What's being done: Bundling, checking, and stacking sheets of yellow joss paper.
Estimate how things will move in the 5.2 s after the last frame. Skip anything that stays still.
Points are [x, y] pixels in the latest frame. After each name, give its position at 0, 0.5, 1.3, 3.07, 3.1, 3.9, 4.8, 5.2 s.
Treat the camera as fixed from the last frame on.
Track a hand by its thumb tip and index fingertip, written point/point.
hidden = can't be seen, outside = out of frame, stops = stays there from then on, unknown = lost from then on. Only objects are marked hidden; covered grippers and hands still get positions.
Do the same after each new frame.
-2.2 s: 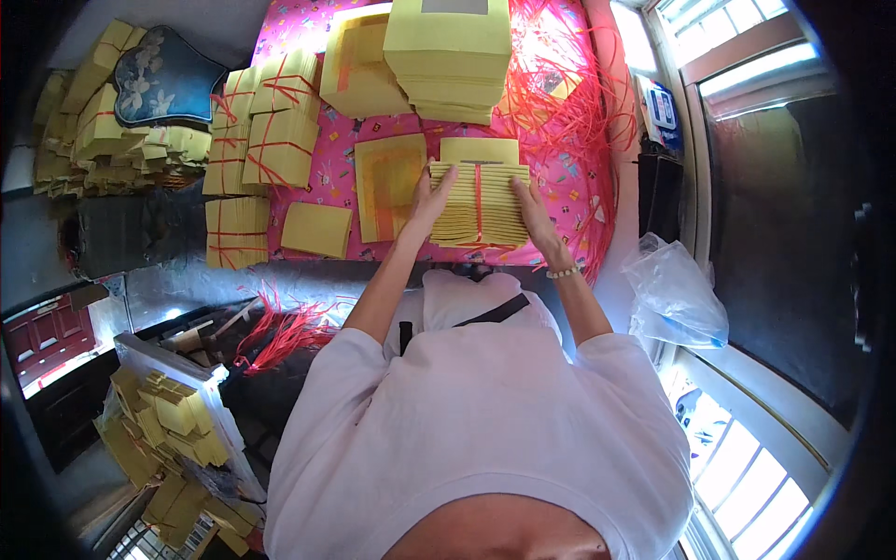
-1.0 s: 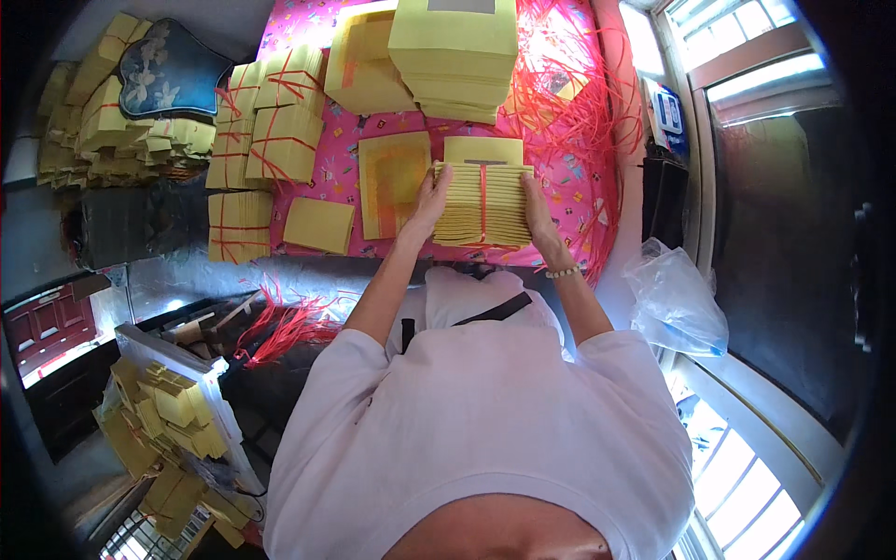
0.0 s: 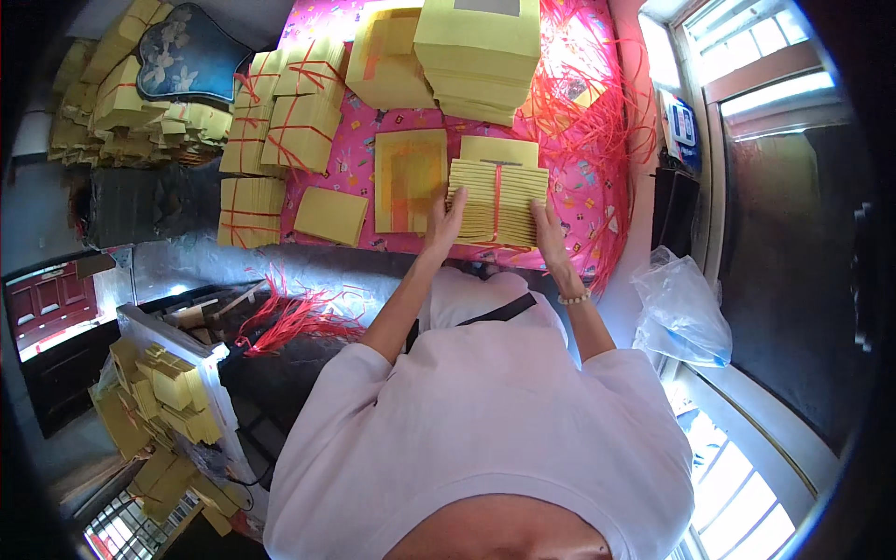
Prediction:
yellow paper bundle tied with red ribbon: [497, 203] [498, 203] [487, 194] [260, 55] [257, 57] [249, 66] stops
stack of gold-foil joss paper sheets: [410, 181] [410, 181] [410, 181] [410, 181] [410, 181] [417, 179] [417, 179] [432, 156]
left hand: [462, 189]/[461, 186] [463, 188]/[461, 184] [425, 184]/[444, 178] [247, 65]/[253, 72] [246, 65]/[253, 75] [406, 212]/[379, 203] [398, 194]/[384, 188] [414, 181]/[413, 164]
right hand: [538, 201]/[534, 186] [536, 202]/[534, 186] [526, 232]/[528, 208] [475, 249]/[477, 233] [475, 250]/[477, 234] [439, 231]/[435, 204] [439, 230]/[433, 206] [469, 222]/[463, 187]

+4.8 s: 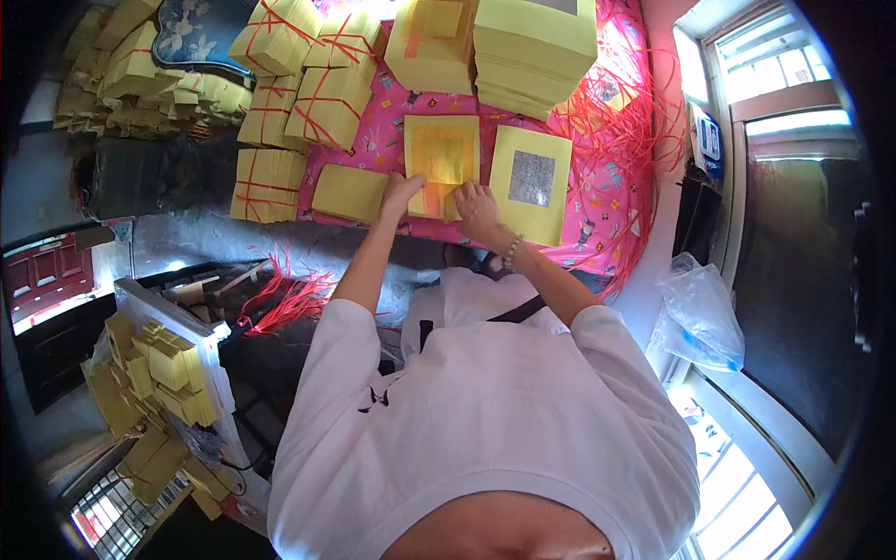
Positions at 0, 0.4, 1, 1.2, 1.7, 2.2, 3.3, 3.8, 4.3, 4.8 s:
stack of gold-foil joss paper sheets: [442, 165] [472, 146] [534, 196] [540, 200] [542, 200] [546, 203] [561, 209] [568, 213] [586, 251] [586, 251]
left hand: [424, 179]/[407, 172] [447, 166]/[446, 149] [497, 212]/[485, 194] [497, 220]/[485, 198] [500, 247]/[497, 235] [498, 247]/[497, 234] [508, 250]/[510, 222] [508, 248]/[511, 221] [502, 220]/[513, 200] [487, 191]/[490, 178]
right hand: [463, 219]/[459, 194] [500, 213]/[499, 177] [546, 251]/[549, 229] [546, 251]/[547, 239] [543, 242]/[545, 237] [542, 239]/[546, 237] [544, 228]/[548, 222] [543, 229]/[547, 223] [569, 205]/[566, 194] [582, 157]/[563, 143]

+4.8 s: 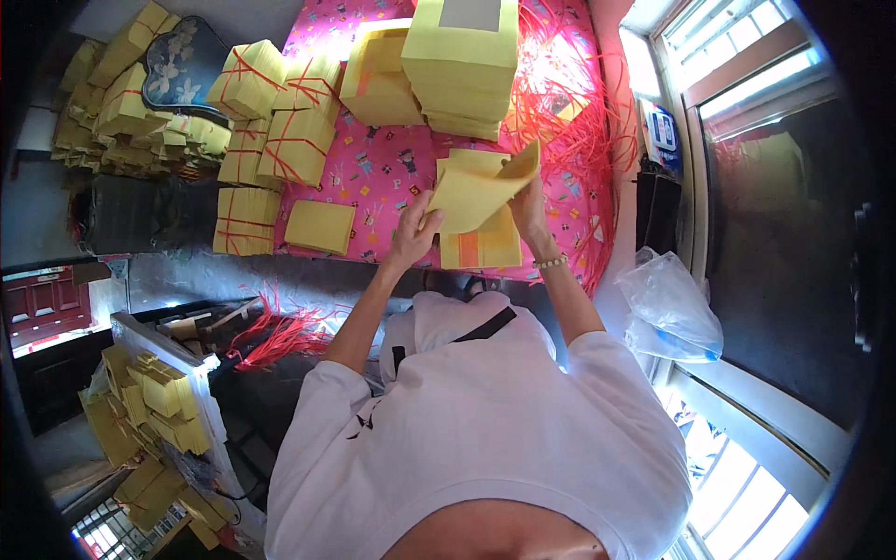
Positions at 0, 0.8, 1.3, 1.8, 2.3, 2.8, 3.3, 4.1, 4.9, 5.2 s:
thin batch of yellow joss paper: [479, 190] [484, 211] [472, 194] [475, 186] [475, 183] [487, 183] [482, 206] [498, 200] [510, 188] [517, 195]
left hand: [439, 211]/[442, 198] [455, 206]/[454, 188] [447, 199]/[450, 191] [452, 182]/[451, 161] [454, 184]/[461, 159] [458, 184]/[456, 164] [465, 206]/[453, 187] [474, 191]/[471, 176] [495, 176]/[496, 166] [496, 186]/[492, 168]
right hand: [531, 169]/[515, 159] [497, 180]/[474, 181] [516, 171]/[483, 174] [493, 182]/[484, 177] [492, 180]/[483, 173] [495, 199]/[498, 166] [490, 217]/[493, 195] [509, 205]/[504, 185] [527, 185]/[514, 177] [536, 187]/[523, 178]

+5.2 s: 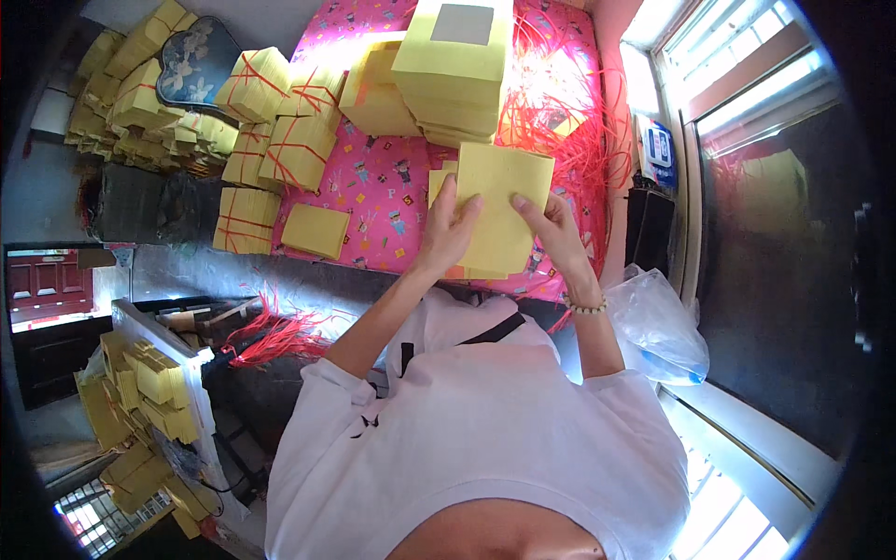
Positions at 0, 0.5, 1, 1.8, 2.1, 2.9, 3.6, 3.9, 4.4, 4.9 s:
stack of gold-foil joss paper sheets: [440, 183] [440, 183] [440, 183] [440, 183] [440, 183] [440, 183] [440, 183] [440, 183] [440, 183] [443, 218]
thin batch of yellow joss paper: [500, 207] [494, 222] [448, 219] [353, 223] [339, 217] [347, 244] [340, 242] [322, 227] [328, 232] [320, 231]
left hand: [479, 198]/[477, 181] [468, 211]/[466, 190] [435, 209]/[436, 185] [357, 217]/[358, 202] [345, 213]/[346, 198] [352, 243]/[351, 227] [339, 245]/[340, 233] [317, 233]/[315, 227] [322, 237]/[318, 234] [312, 241]/[298, 238]
right hand: [518, 199]/[507, 191] [532, 183]/[519, 177] [482, 205]/[474, 209] [395, 233]/[395, 244] [382, 238]/[383, 245] [387, 215]/[391, 228] [387, 246]/[390, 252] [445, 242]/[446, 238] [491, 263]/[497, 248] [494, 280]/[495, 258]

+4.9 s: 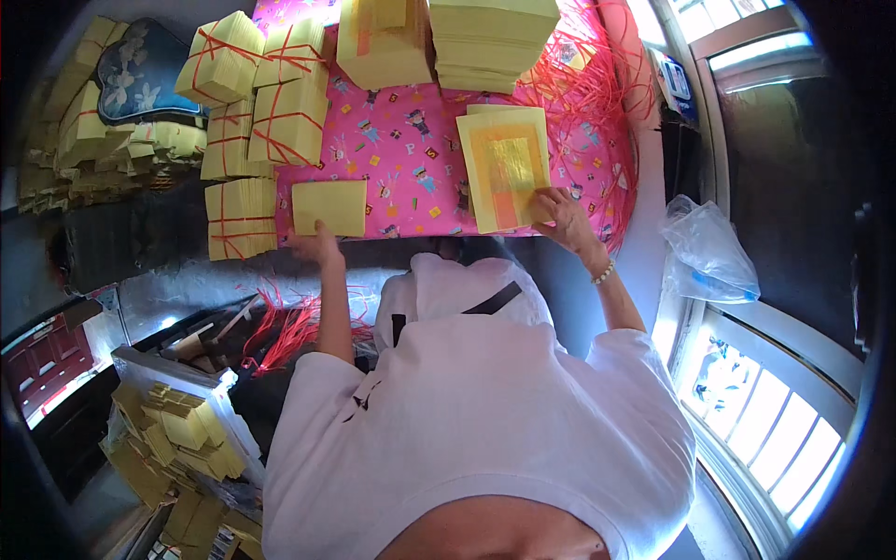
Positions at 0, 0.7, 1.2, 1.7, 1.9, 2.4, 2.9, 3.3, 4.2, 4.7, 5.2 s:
stack of gold-foil joss paper sheets: [505, 168] [514, 164] [513, 166] [513, 165] [513, 165] [530, 147] stops
thin batch of yellow joss paper: hidden hidden hidden hidden hidden [520, 166] [525, 170] [520, 171] [527, 164] [538, 166] [540, 175]
left hand: [320, 219]/[303, 220] [497, 229]/[497, 209] [495, 229]/[494, 208] [499, 231]/[496, 208] [505, 223]/[500, 201] [505, 185]/[507, 170] [505, 178]/[486, 146] [503, 181]/[495, 160] [511, 160]/[506, 143] [520, 169]/[510, 151] [521, 169]/[514, 150]
right hand: [539, 225]/[537, 202] [535, 214]/[535, 208] [532, 210]/[534, 207] [530, 209]/[534, 207] [531, 206]/[538, 205] [538, 179]/[540, 148] [529, 193]/[536, 159] [525, 187]/[532, 158] [534, 158]/[535, 142] [539, 175]/[550, 138] [559, 164]/[555, 144]

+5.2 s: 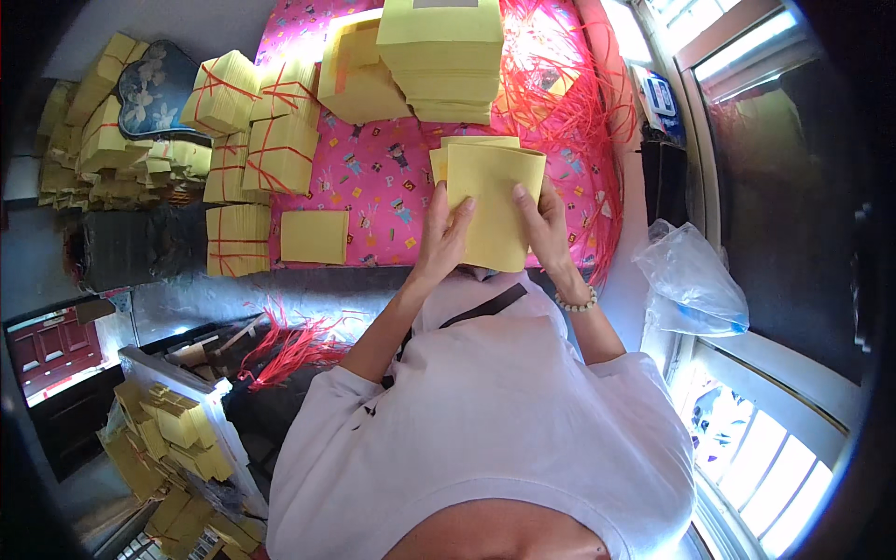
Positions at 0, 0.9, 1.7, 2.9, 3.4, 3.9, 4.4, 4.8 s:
stack of gold-foil joss paper sheets: [440, 164] [440, 164] [440, 164] [440, 164] [440, 164] [440, 164] [479, 203] [477, 200]
thin batch of yellow joss paper: [493, 204] [478, 222] [448, 208] [388, 247] [313, 238] stops
left hand: [473, 199]/[468, 181] [456, 210]/[455, 192] [429, 202]/[427, 186] [375, 249]/[374, 234] [303, 247]/[302, 242] [311, 238]/[306, 240] [379, 229]/[369, 223] [474, 261]/[469, 239]
right hand: [509, 192]/[510, 172] [504, 202]/[497, 214] [477, 221]/[470, 228] [431, 203]/[428, 198] [513, 231]/[508, 211] [516, 256]/[510, 225] [514, 249]/[516, 244] [511, 242]/[516, 241]

